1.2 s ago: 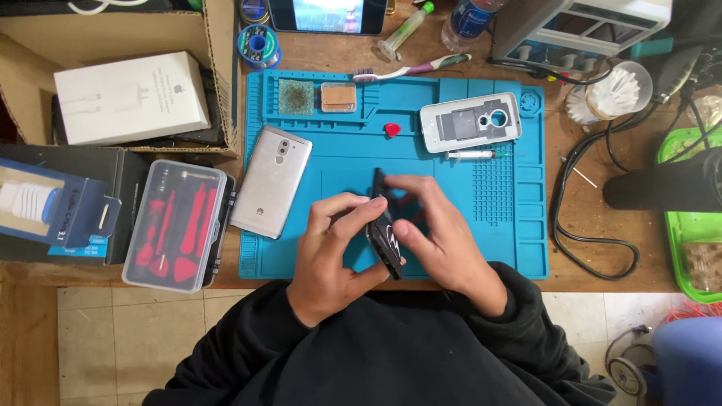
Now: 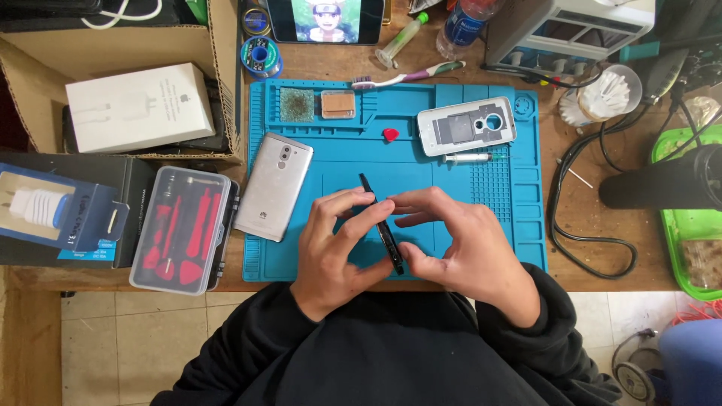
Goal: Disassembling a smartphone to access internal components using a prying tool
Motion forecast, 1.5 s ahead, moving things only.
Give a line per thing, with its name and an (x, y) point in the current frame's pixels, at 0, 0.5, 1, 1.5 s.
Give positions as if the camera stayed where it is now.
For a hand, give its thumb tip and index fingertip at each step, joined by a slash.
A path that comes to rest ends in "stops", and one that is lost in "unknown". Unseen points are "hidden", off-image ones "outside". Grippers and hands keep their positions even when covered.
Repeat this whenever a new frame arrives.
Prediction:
black smartphone without back cover: (382, 226) (378, 224) (379, 212) (396, 215)
black phone battery with white label: hidden (401, 199) (470, 189) (482, 202)
left hand: (401, 251)/(389, 201) (400, 248)/(375, 196) (395, 243)/(352, 219) (400, 248)/(369, 241)
right hand: (400, 247)/(390, 202) (423, 203)/(415, 163) (481, 184)/(501, 152) (503, 175)/(504, 159)

